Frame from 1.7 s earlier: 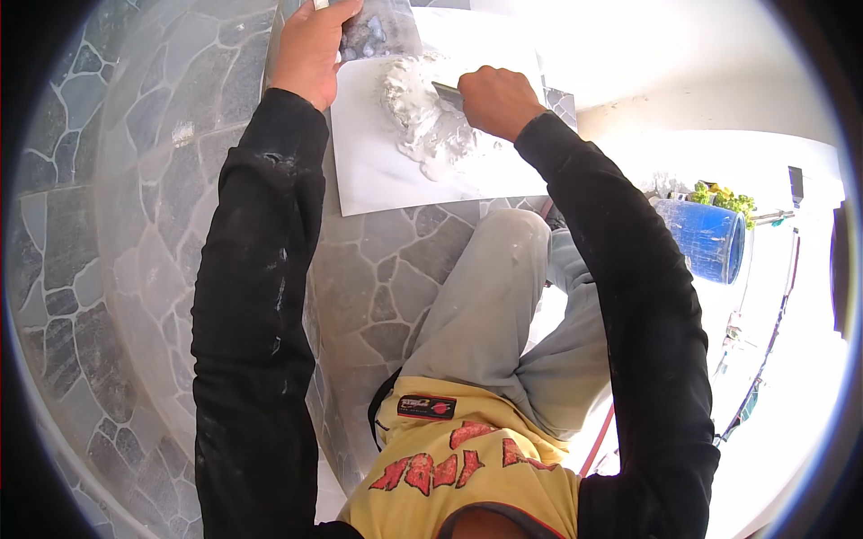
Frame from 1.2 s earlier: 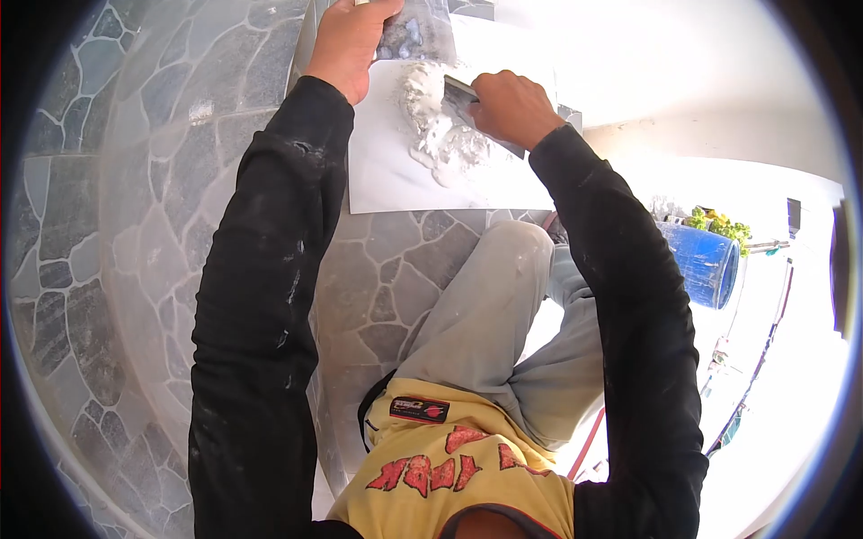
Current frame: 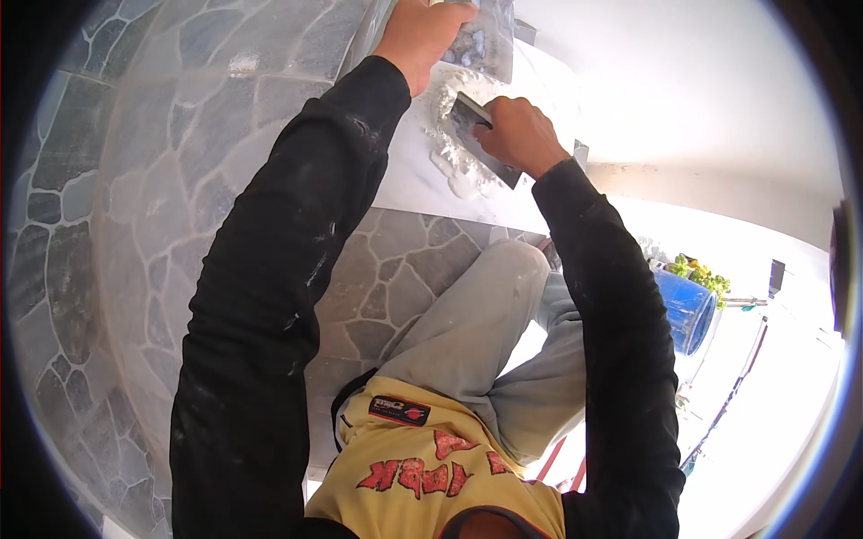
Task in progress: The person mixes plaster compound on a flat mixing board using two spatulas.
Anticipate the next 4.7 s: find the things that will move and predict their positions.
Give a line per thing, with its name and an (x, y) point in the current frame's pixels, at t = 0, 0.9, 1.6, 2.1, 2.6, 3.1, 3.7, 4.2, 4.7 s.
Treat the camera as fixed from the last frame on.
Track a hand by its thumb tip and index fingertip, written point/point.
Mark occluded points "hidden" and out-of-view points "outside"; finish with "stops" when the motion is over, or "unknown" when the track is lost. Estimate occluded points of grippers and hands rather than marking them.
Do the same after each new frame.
smaller metal spatula: (479, 135) (483, 160) (463, 128) (457, 148) (469, 149) (460, 129) (445, 134) (466, 121) (459, 94)
left hand: (473, 12)/(479, 10) (471, 11)/(474, 15) (471, 9)/(463, 6) stops
right hand: (481, 133)/(496, 127) (502, 161)/(509, 156) (495, 131)/(492, 130) (477, 151)/(465, 148) (490, 148)/(475, 147) (490, 129)/(482, 128) (472, 135)/(452, 132) (493, 119)/(492, 124) (480, 94)/(472, 94)

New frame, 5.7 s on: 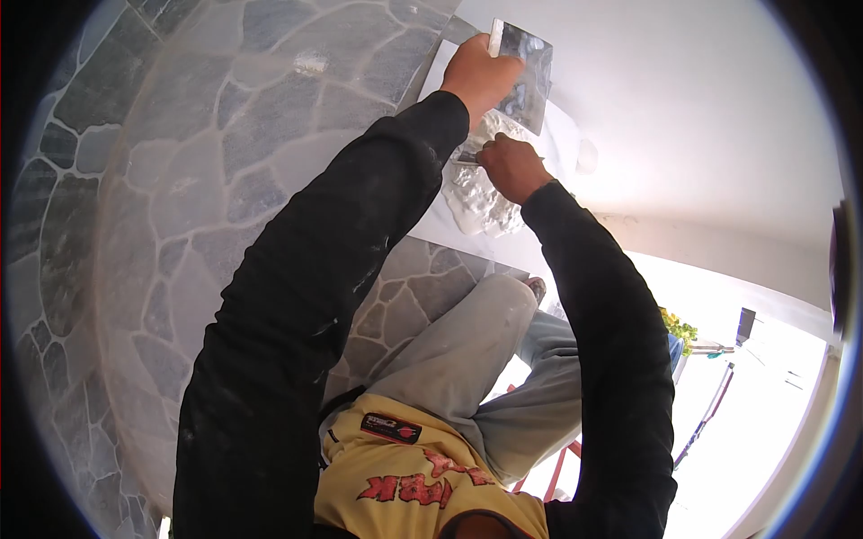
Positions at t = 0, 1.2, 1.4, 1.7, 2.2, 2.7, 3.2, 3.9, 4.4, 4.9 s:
wide metal spatula: (520, 75) (519, 74) (521, 76) (520, 74) (521, 76) (521, 75) (521, 75) (521, 74) (562, 70) (547, 125)
smaller metal spatula: (469, 159) (468, 145) (495, 139) (492, 152) (497, 129) (527, 134) (503, 126) (506, 125) (553, 170) (574, 179)
left hand: (524, 63)/(512, 59) (522, 59)/(512, 58) (525, 63)/(513, 61) (522, 61)/(508, 59) (523, 64)/(512, 60) (526, 61)/(516, 60) (526, 60)/(516, 57) (523, 59)/(515, 56) (548, 73)/(534, 66) (532, 113)/(547, 111)
right hand: (501, 164)/(484, 159) (491, 153)/(471, 146) (516, 148)/(503, 135) (516, 164)/(499, 153) (514, 140)/(501, 127) (539, 143)/(538, 137) (513, 140)/(508, 130) (520, 133)/(507, 114) (560, 168)/(557, 155) (579, 178)/(571, 167)

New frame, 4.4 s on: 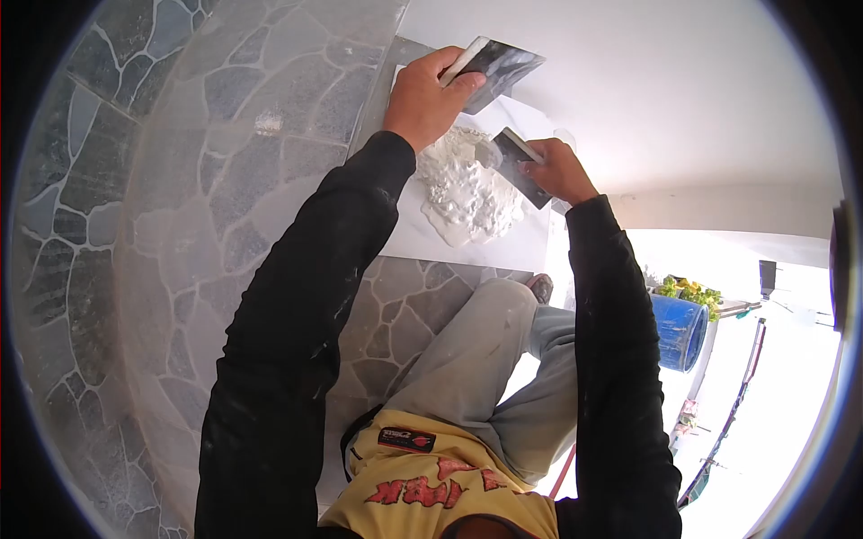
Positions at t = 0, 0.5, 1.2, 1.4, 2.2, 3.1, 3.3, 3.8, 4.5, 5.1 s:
wide metal spatula: (494, 71) (496, 127) (502, 150) (491, 156) (455, 116) (511, 176) (498, 183) (525, 117) (500, 235) (492, 219)
smaller metal spatula: (519, 167) (538, 172) (529, 154) (539, 155) (521, 131) (532, 196) (572, 174) (541, 145) (513, 157) (466, 181)
left hand: (479, 78)/(467, 75) (480, 120)/(493, 114) (486, 136)/(494, 130) (475, 147)/(479, 138) (451, 119)/(442, 105) (497, 177)/(503, 167) (474, 181)/(491, 175) (531, 117)/(524, 94) (583, 196)/(569, 167) (550, 183)/(548, 150)
right hand: (525, 164)/(521, 152) (542, 170)/(533, 161) (541, 147)/(529, 141) (550, 147)/(543, 142) (540, 137)/(532, 129) (552, 196)/(551, 195) (588, 182)/(586, 173) (556, 144)/(547, 133) (536, 153)/(518, 151) (494, 168)/(473, 177)

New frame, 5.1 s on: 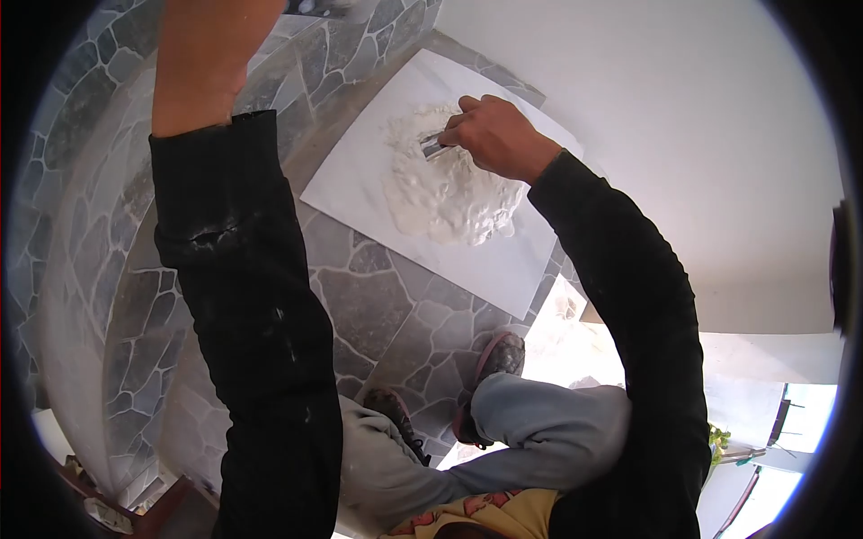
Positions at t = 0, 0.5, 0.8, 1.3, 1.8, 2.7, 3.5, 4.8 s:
wide metal spatula: (321, 8) (309, 7) (317, 3) hidden hidden hidden (434, 35) (444, 50)
smaller metal spatula: (436, 144) (457, 154) (442, 142) (472, 126) (467, 107) (483, 105) (494, 103) (484, 85)
right hand: (476, 138)/(446, 142) (475, 137)/(467, 144) (470, 137)/(451, 138) (501, 120)/(474, 116) (491, 112)/(465, 105) (493, 109)/(472, 101) (505, 102)/(493, 91) (482, 74)/(484, 66)

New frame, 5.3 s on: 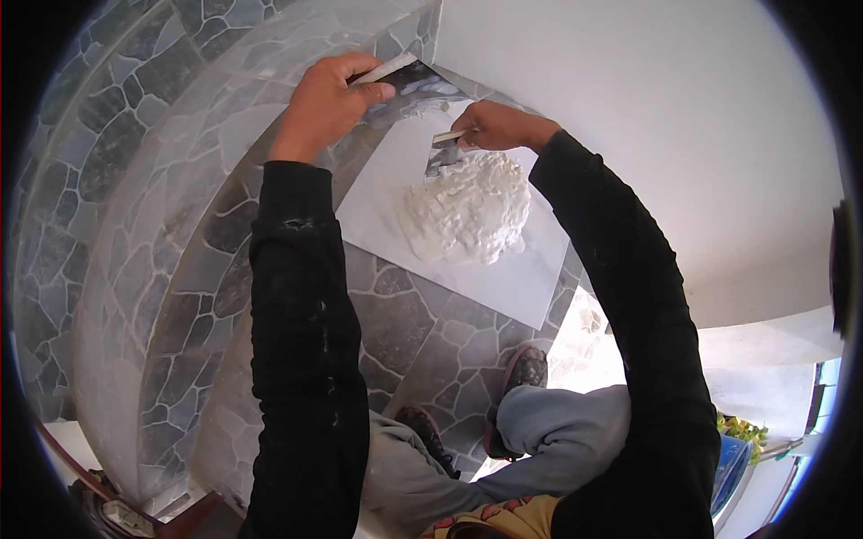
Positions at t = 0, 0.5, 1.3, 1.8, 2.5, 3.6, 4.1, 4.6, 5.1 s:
wide metal spatula: (409, 89) (462, 133) (441, 80) (374, 71) (363, 82) (362, 74) (369, 72) (360, 64) (360, 67)
smaller metal spatula: (446, 152) (492, 102) (503, 153) (538, 172) (505, 160) (500, 162) (480, 176) (462, 157) (465, 183)
left hand: (388, 90)/(385, 77) (450, 128)/(447, 114) (432, 75)/(420, 63) (359, 40)/(363, 44) (353, 31)/(361, 30) (361, 30)/(370, 25) (368, 26)/(377, 21) (363, 15)/(372, 17) (355, 17)/(363, 15)
right hand: (461, 145)/(455, 139) (480, 89)/(470, 107) (521, 154)/(520, 149) (565, 168)/(545, 164) (535, 157)/(511, 155) (523, 150)/(499, 151) (503, 166)/(485, 167) (497, 147)/(469, 151) (486, 160)/(476, 166)

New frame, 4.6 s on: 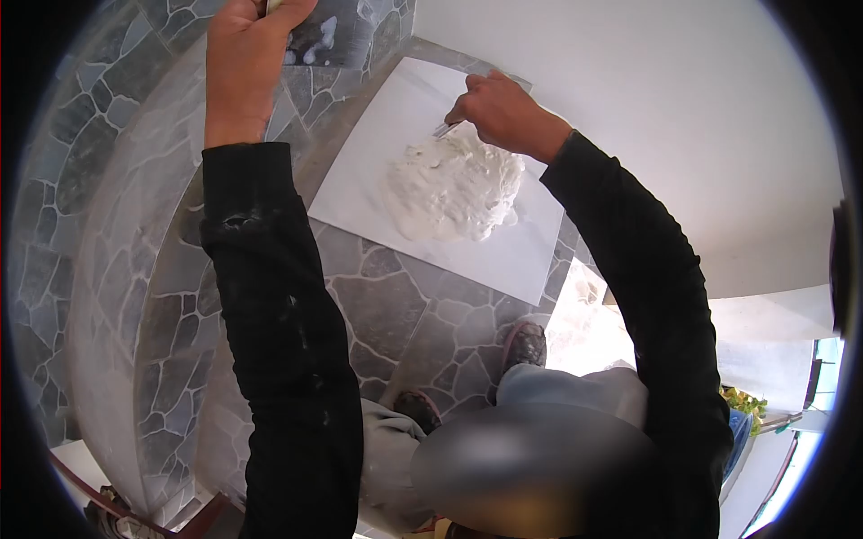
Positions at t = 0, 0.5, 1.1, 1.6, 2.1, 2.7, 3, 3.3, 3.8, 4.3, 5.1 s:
wide metal spatula: (326, 31) (326, 35) (338, 33) (335, 35) (322, 63) (364, 56) (336, 56) (350, 47) (348, 50) (339, 51) (332, 50)
smaller metal spatula: (446, 128) (451, 155) (435, 162) (437, 167) (573, 168) (458, 142) (516, 121) (548, 151) (469, 150) (560, 140) (476, 143)
right hand: (483, 116)/(454, 121) (472, 129)/(461, 137) (449, 138)/(442, 144) (459, 151)/(443, 155) (574, 157)/(569, 157) (493, 144)/(470, 144) (544, 125)/(525, 120) (551, 131)/(554, 137) (504, 150)/(476, 147) (561, 128)/(557, 125) (509, 134)/(480, 136)

